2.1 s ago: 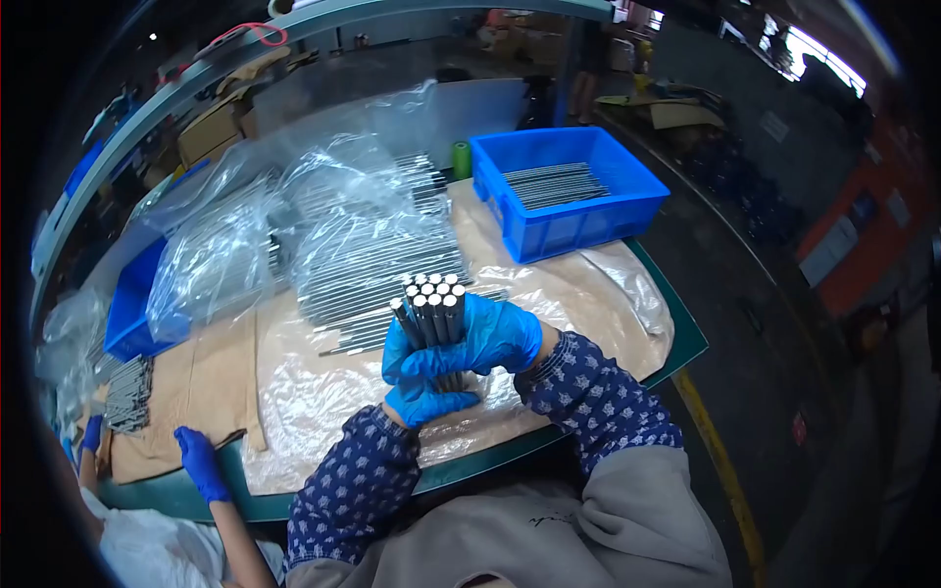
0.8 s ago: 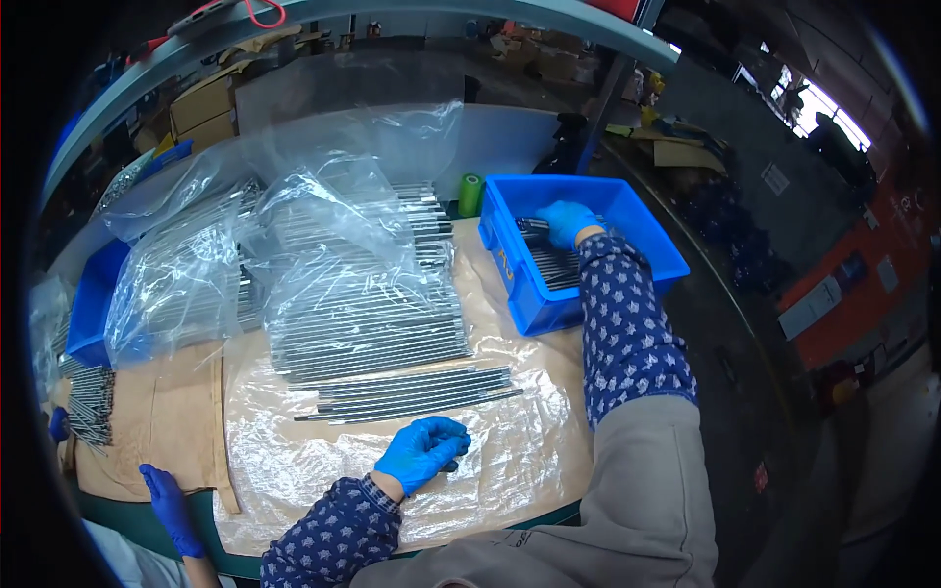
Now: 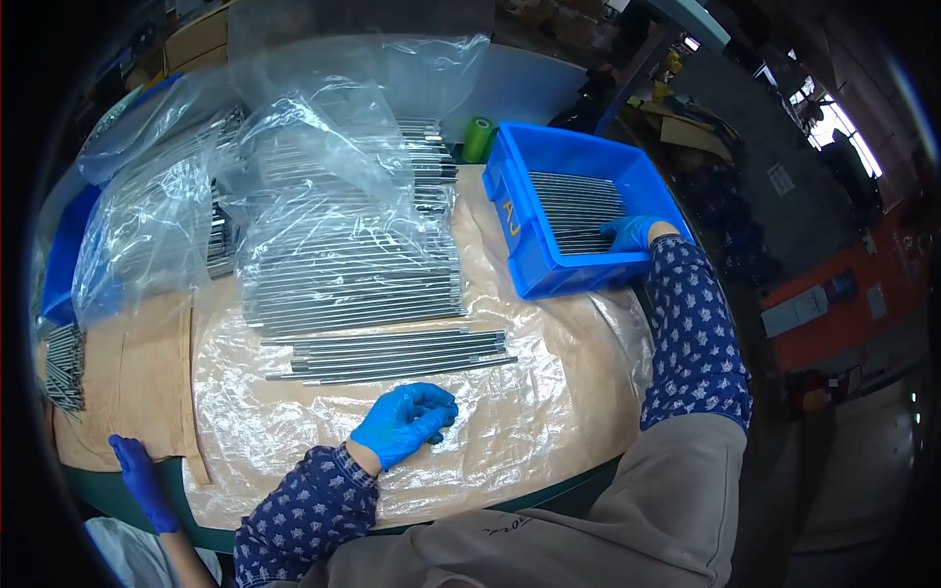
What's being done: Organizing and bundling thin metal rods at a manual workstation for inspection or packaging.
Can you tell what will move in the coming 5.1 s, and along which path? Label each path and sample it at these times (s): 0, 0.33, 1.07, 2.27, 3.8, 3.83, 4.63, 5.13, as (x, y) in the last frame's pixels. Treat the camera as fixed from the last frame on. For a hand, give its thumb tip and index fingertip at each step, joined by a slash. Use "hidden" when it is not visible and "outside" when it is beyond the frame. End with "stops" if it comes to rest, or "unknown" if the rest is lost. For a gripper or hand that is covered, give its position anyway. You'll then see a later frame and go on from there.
bundle of steel rods: (397, 356) (397, 356) (385, 352) (384, 417) (274, 448) (271, 448) (271, 470) (409, 447)
left hand: (445, 413)/(452, 403) (450, 415)/(454, 405) (452, 462)/(454, 451) (443, 436)/(442, 365) (277, 470)/(235, 393) (272, 466)/(231, 390) (231, 433)/(228, 383) (333, 479)/(357, 422)
right hand: (606, 251)/(604, 233) (602, 249)/(603, 228) (411, 364)/(383, 320) (351, 422)/(337, 378) (314, 445)/(299, 382) (311, 444)/(296, 376) (340, 501)/(309, 453) (529, 350)/(481, 337)

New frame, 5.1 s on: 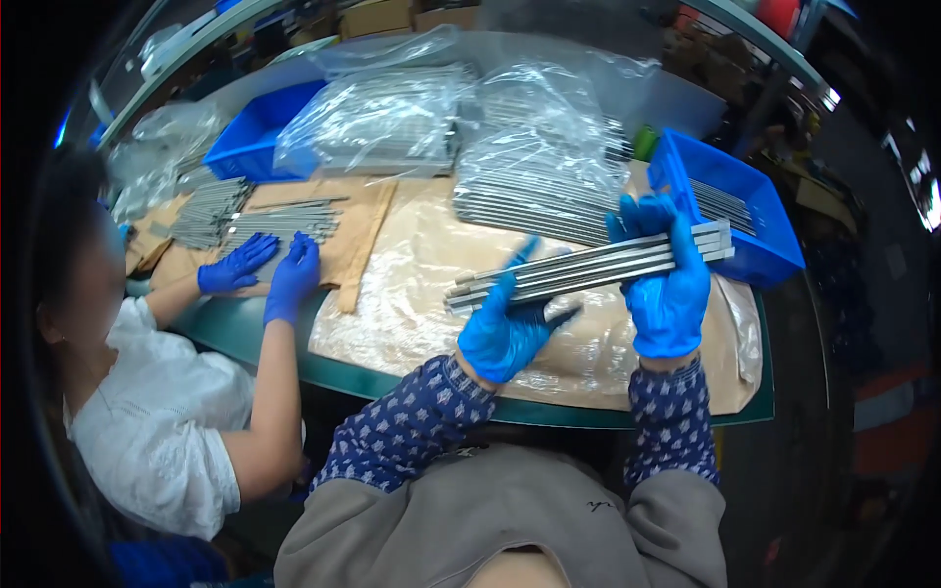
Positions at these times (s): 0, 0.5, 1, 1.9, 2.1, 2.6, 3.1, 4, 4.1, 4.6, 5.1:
bundle of steel rods: (591, 268) (604, 266) (603, 273) (545, 303) (545, 308) (544, 311) (548, 312) (568, 317) (567, 317) (564, 317) (557, 317)
left hand: (520, 282)/(549, 256) (575, 314)/(576, 245) (616, 316)/(629, 270) (565, 261)/(571, 272) (561, 265)/(574, 274) (558, 274)/(566, 278) stops
right hand: (680, 221)/(655, 201) (597, 251)/(579, 228) (582, 277)/(553, 248) (561, 240)/(540, 247) (562, 252)/(563, 270) (566, 253)/(556, 261) (564, 256)/(550, 259) (572, 261)/(545, 260) (573, 263)/(551, 259) (579, 255)/(545, 252) (564, 251)/(543, 248)

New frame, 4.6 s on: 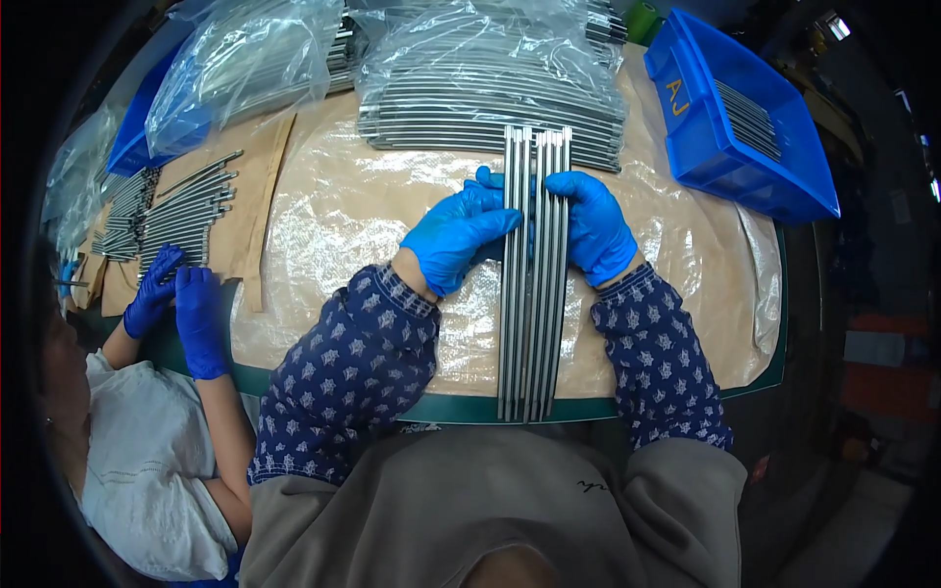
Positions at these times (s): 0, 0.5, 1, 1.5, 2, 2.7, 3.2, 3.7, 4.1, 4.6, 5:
bundle of steel rods: (532, 272) (522, 275) (517, 276) (510, 277) (513, 278) (518, 277) (524, 277) (520, 276) (523, 280) stops
left hand: (515, 214)/(526, 202) (520, 223)/(526, 209) (519, 222)/(531, 204) (505, 220)/(517, 202) (523, 225)/(531, 203) (536, 225)/(528, 197) (529, 215)/(531, 198) (524, 214)/(528, 198) (529, 212)/(530, 197) (537, 215)/(534, 197) (514, 194)/(522, 193)
right hand: (552, 180)/(502, 175) (528, 180)/(497, 173) (534, 180)/(512, 182) (521, 192)/(506, 193) (525, 182)/(509, 184) (534, 172)/(514, 172) (525, 180)/(501, 173) (519, 179)/(499, 173) (522, 177)/(502, 173) (527, 171)/(506, 169) (536, 173)/(516, 173)

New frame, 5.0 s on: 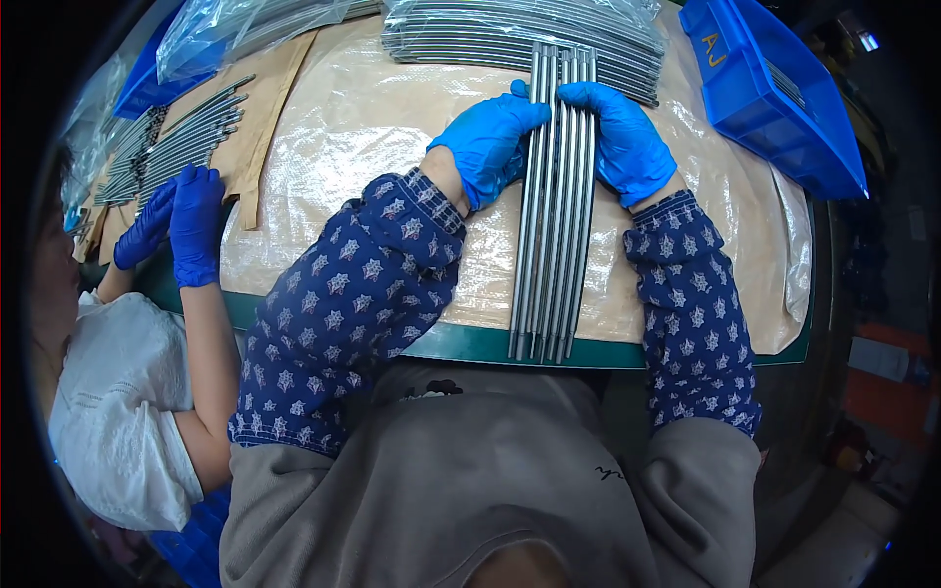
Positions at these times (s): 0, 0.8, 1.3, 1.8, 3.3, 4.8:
bundle of steel rods: (556, 203) (719, 163) (615, 117) (528, 113) (582, 126) (519, 124)
left hand: (548, 106)/(556, 109) (633, 236)/(670, 205) (634, 263)/(642, 247) (561, 185)/(586, 182) (492, 137)/(544, 167) (461, 97)/(567, 149)
right hand: (572, 90)/(550, 90) (711, 164)/(642, 72) outside (586, 212)/(579, 242) (620, 227)/(527, 181) (605, 224)/(554, 204)

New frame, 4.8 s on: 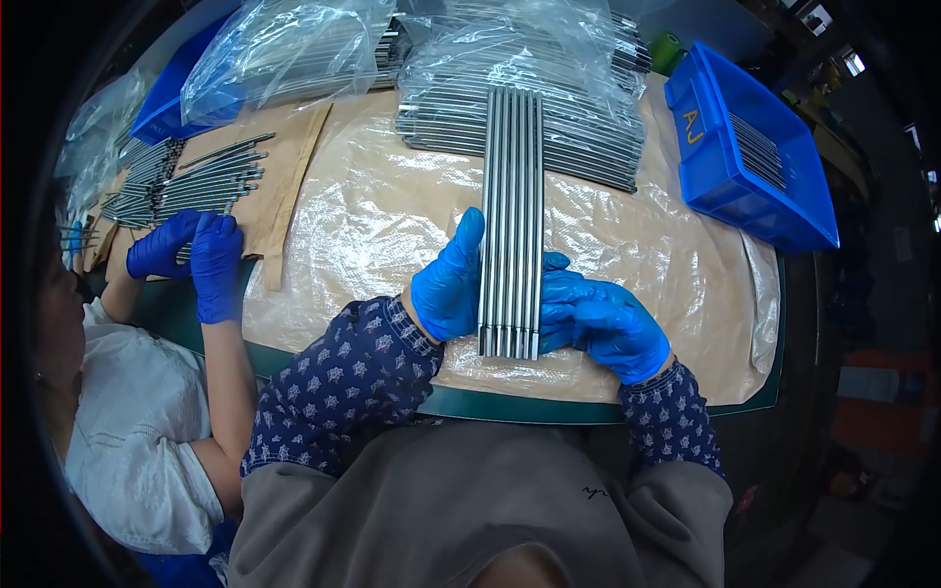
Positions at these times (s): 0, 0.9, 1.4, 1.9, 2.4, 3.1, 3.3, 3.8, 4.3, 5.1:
bundle of steel rods: (512, 223) (545, 224) (528, 225) (573, 251) (606, 272) (763, 165) (745, 167) hidden hidden hidden
clear plastic bag of steel rods: (522, 110) (522, 110) (522, 110) (522, 110) (522, 110) (522, 110) (522, 110) (522, 110) (503, 96) (506, 134)
left hand: (465, 201)/(552, 240) (480, 223)/(521, 242) (551, 262)/(571, 264) (550, 341)/(556, 332) (549, 347)/(572, 297) (549, 286)/(558, 277) (554, 286)/(563, 276) (499, 204)/(487, 160) (435, 77)/(407, 65) (404, 145)/(410, 152)
right hand: (580, 311)/(539, 293) (583, 304)/(533, 285) (527, 310)/(513, 292) (620, 210)/(581, 145) (572, 325)/(544, 295) (757, 166)/(745, 150) (730, 171)/(723, 157) (606, 103)/(613, 83) (573, 98)/(595, 98) (592, 148)/(602, 151)

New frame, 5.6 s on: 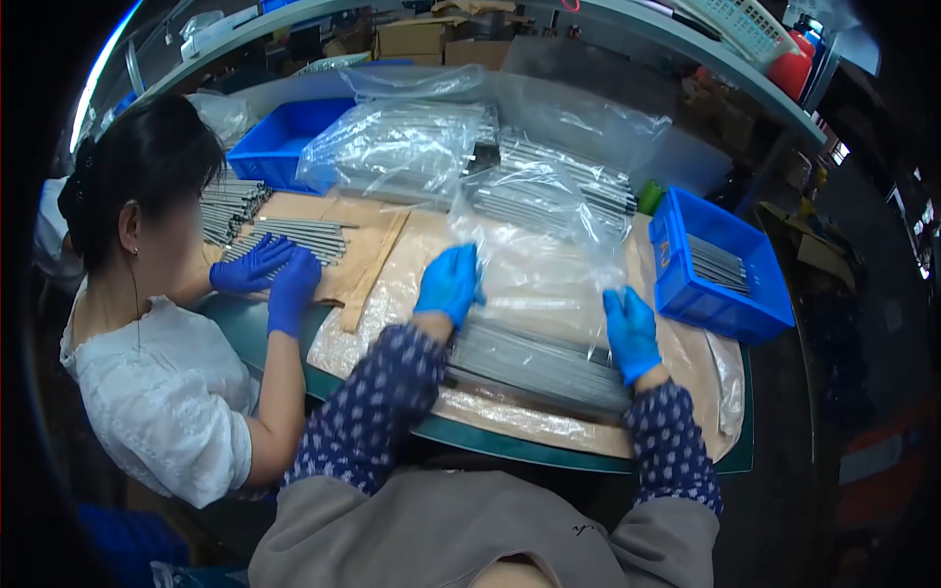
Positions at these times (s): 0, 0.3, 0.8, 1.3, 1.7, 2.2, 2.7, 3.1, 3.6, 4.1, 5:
clear plastic bag of steel rods: (532, 350) (540, 317) (537, 318) (535, 314) (533, 315) (536, 314) (536, 321) (528, 331) (528, 339) (540, 342) (546, 332)
left hand: (468, 248)/(472, 259) (451, 206)/(444, 200) (468, 271)/(453, 247) (437, 236)/(456, 231) (440, 239)/(465, 236) (443, 231)/(472, 231) (410, 221)/(433, 221) (435, 223)/(449, 227) (450, 229)/(455, 229) (443, 231)/(450, 228) (457, 239)/(462, 234)
right hand: (609, 293)/(612, 302) (625, 260)/(639, 254) (616, 340)/(634, 308) (634, 286)/(620, 277) (626, 294)/(614, 283) (614, 280)/(611, 267) (590, 267)/(585, 232) (440, 292)/(463, 288) (435, 318)/(452, 309) (447, 338)/(461, 326) (454, 272)/(478, 265)

